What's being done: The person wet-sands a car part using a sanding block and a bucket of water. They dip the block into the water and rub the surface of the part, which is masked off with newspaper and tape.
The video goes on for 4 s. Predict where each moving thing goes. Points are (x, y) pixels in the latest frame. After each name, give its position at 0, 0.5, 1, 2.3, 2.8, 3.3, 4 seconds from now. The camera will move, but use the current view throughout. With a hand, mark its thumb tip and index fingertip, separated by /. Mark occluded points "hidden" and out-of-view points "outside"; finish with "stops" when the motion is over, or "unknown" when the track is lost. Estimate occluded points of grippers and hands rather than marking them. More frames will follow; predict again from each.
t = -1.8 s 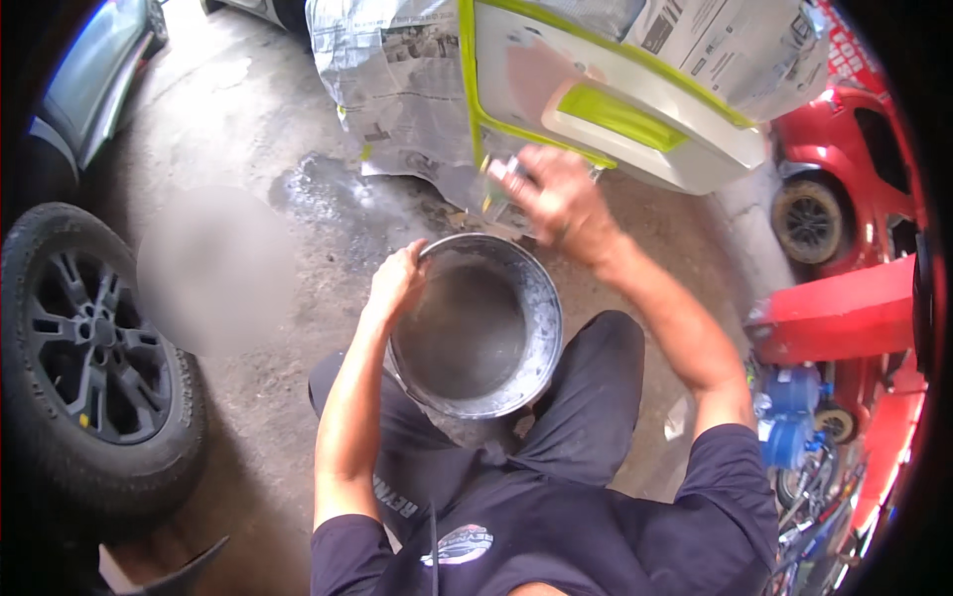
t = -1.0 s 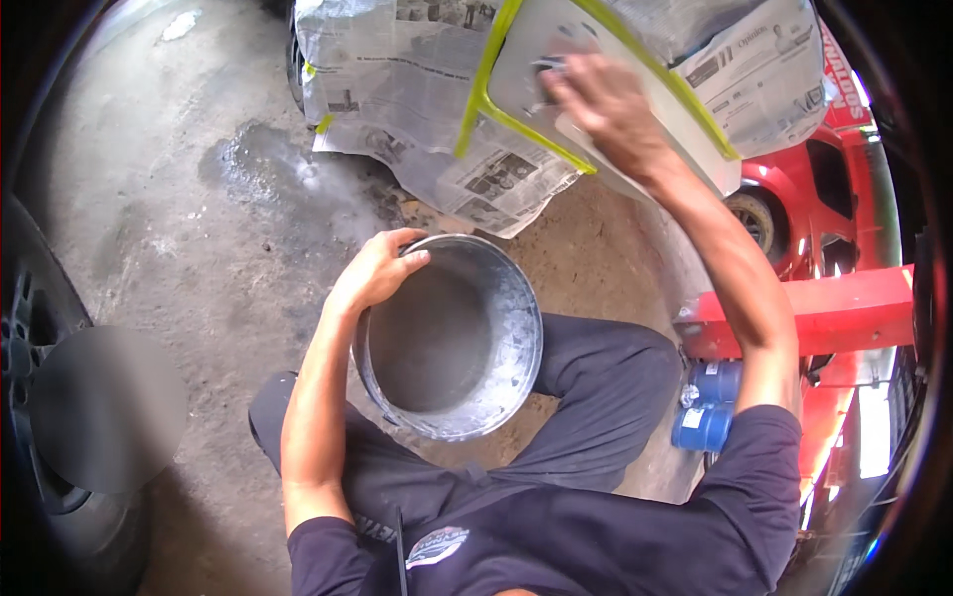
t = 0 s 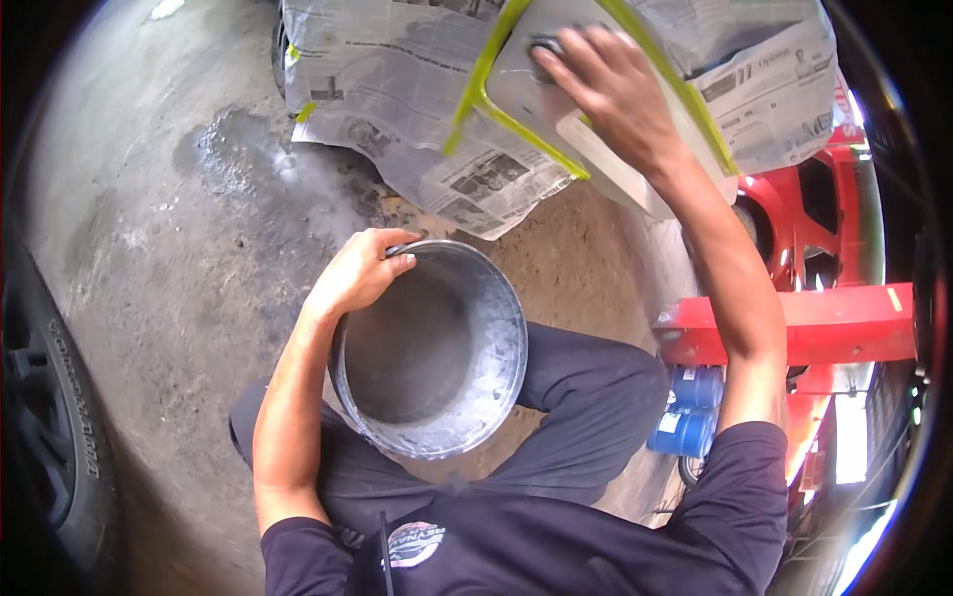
green sanding block: (546, 54) (593, 98) (534, 56) (586, 63) (599, 51) (562, 89) (530, 98)
right hand: (581, 87)/(548, 53) (612, 123)/(584, 87) (578, 91)/(542, 57) (614, 101)/(583, 62) (627, 92)/(595, 55) (591, 119)/(561, 89) (567, 123)/(534, 95)

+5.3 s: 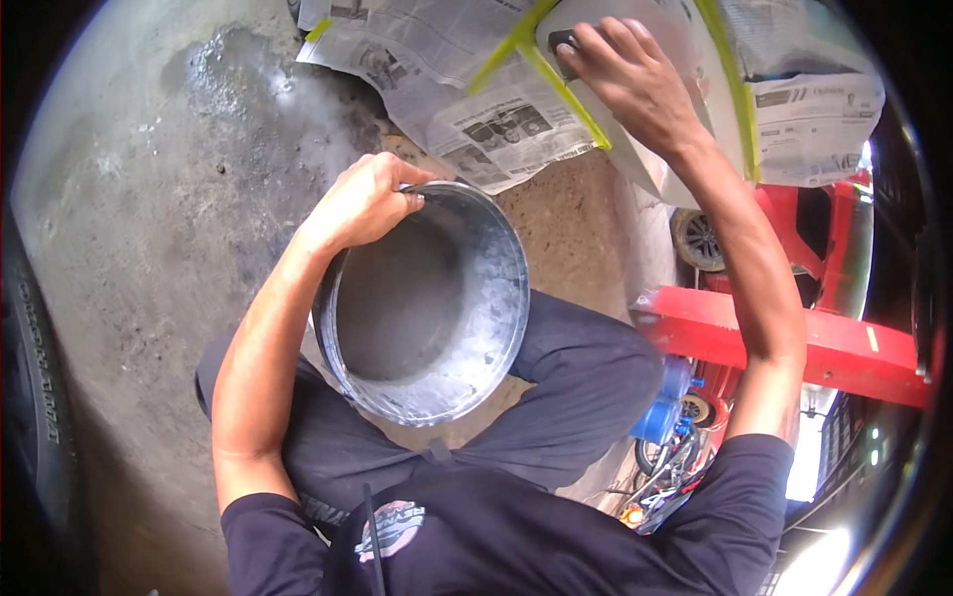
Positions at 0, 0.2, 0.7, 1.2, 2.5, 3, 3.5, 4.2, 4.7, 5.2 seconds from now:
green sanding block: (564, 49) (606, 87) (570, 28) (594, 80) (591, 90) (575, 23) (597, 71) (464, 295) (457, 252) (419, 237)
left hand: (415, 201)/(431, 176) (417, 201)/(435, 175) (418, 204)/(428, 181) (421, 202)/(435, 176) (418, 200)/(436, 174) (416, 200)/(433, 175) (416, 200)/(434, 174) (415, 197)/(426, 172) (397, 284)/(395, 277) (349, 279)/(340, 264)
right hand: (610, 85)/(578, 48) (632, 114)/(606, 80) (606, 62)/(577, 23) (623, 103)/(589, 70) (617, 112)/(592, 82) (611, 56)/(580, 20) (625, 102)/(599, 66) (482, 324)/(463, 281) (455, 280)/(469, 241) (419, 259)/(427, 218)

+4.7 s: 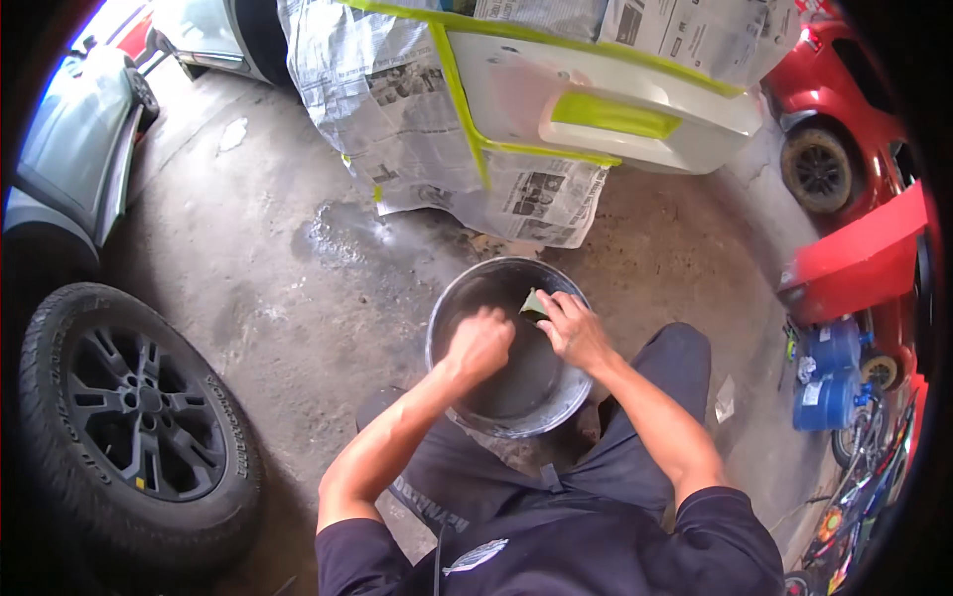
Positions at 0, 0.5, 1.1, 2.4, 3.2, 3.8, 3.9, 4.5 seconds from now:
green sanding block: (533, 305) (499, 305) (502, 285) (495, 304) (497, 292) (501, 290) (494, 297) (498, 313)
yellow sanding stick: hidden hidden hidden hidden hidden (484, 334) (471, 335) (471, 359)
grey sandpaper sheet: hidden hidden hidden hidden hidden (481, 325) (461, 316) (481, 346)
left hand: (498, 344)/(497, 340) (488, 355)/(479, 346) (479, 331)/(456, 332) (484, 356)/(484, 354) (494, 362)/(485, 345) (481, 359)/(481, 348) (471, 352)/(469, 338) (457, 348)/(453, 346)
right hand: (541, 327)/(538, 294) (503, 321)/(501, 290) (507, 290)/(509, 263) (503, 310)/(497, 290) (505, 296)/(502, 277) (507, 295)/(504, 275) (504, 302)/(499, 282) (507, 318)/(497, 302)

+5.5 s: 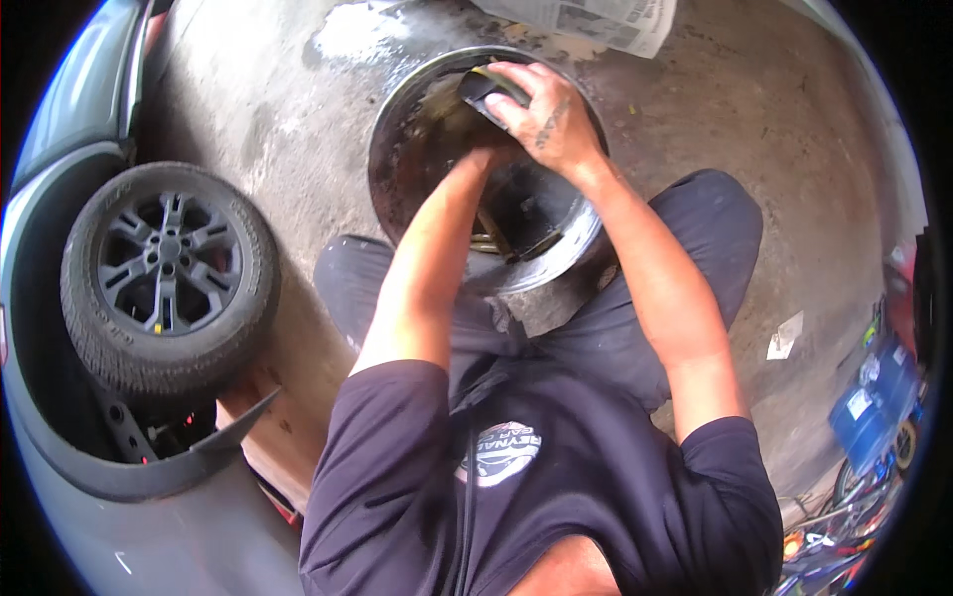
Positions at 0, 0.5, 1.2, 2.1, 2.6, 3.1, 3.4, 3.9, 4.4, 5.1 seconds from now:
green sanding block: (488, 91) (474, 95) (499, 108) hidden hidden hidden (516, 139) stops
folded black and yellow sandpaper: hidden hidden (436, 165) (429, 129) (445, 135) (462, 114) (475, 117) (475, 122) (480, 109) outside
purple abrasive piece: hidden hidden (458, 139) (486, 151) hidden hidden hidden hidden hidden hidden
left hand: (526, 140)/(514, 133) (541, 198)/(544, 179) (450, 166)/(435, 137) (415, 152)/(408, 122) (433, 150)/(420, 123) (466, 127)/(431, 90) (443, 138)/(426, 107) (461, 123)/(445, 115) (442, 122)/(441, 114) outside
right hand: (492, 99)/(494, 68) (475, 103)/(477, 71) (507, 116)/(503, 92) (516, 153)/(502, 139) (480, 153)/(477, 119) (482, 142)/(467, 115) (498, 104)/(492, 102) (504, 101)/(495, 100) (513, 105)/(512, 94) (576, 117)/(556, 88)

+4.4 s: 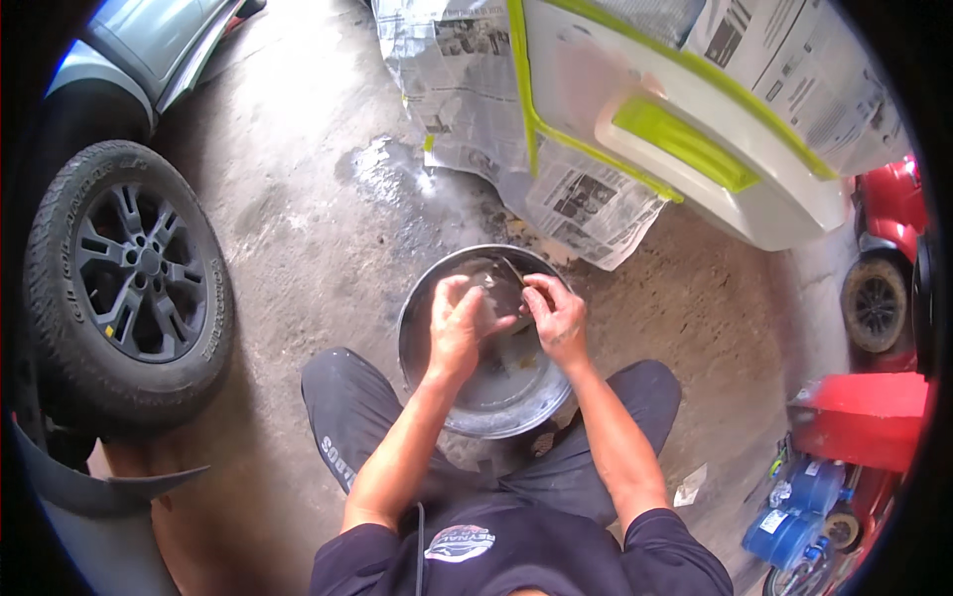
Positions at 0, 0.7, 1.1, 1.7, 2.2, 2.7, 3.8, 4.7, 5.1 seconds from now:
folded black and yellow sandpaper: (503, 291) (618, 114) (587, 117) (530, 241) (530, 239) (609, 60) (633, 75) (564, 28) (589, 38)
left hand: (476, 291)/(475, 284) (628, 139)/(592, 91) (593, 115)/(583, 91) (526, 233)/(525, 221) (510, 221)/(535, 220) (502, 259)/(493, 226) (496, 257)/(485, 228) (498, 258)/(493, 233) (498, 257)/(497, 233)
right hand: (526, 295)/(526, 285) (563, 313)/(556, 289) (559, 310)/(554, 288) (542, 259)/(553, 235) (545, 270)/(533, 239) (643, 98)/(622, 64) (652, 108)/(644, 65) (587, 55)/(574, 25) (610, 66)/(597, 32)

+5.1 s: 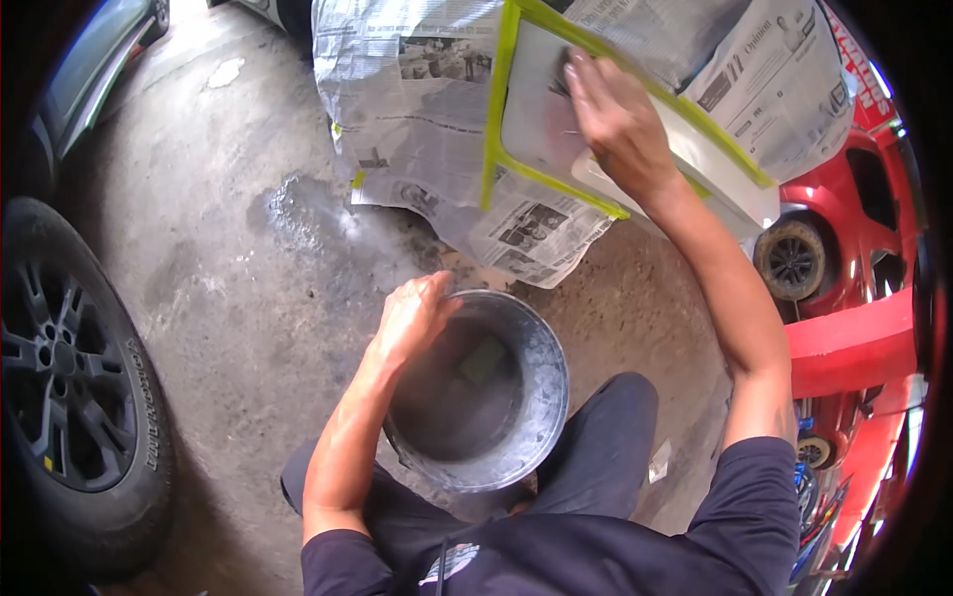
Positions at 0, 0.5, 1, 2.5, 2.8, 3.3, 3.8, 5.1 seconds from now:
folded black and yellow sandpaper: (569, 72) (548, 58) (565, 80) (528, 111) (523, 102) (546, 182) (486, 170) (511, 91)
left hand: (456, 304)/(449, 278) (457, 305)/(452, 277) (457, 306)/(455, 278) (465, 298)/(457, 278) (460, 300)/(454, 279) (480, 282)/(472, 242) (486, 189)/(485, 171) (524, 115)/(509, 81)
right hand: (587, 102)/(578, 66) (579, 91)/(564, 54) (589, 109)/(576, 74) (552, 133)/(530, 111) (550, 119)/(525, 96) (559, 184)/(546, 172) (526, 289)/(519, 257) (484, 354)/(480, 323)

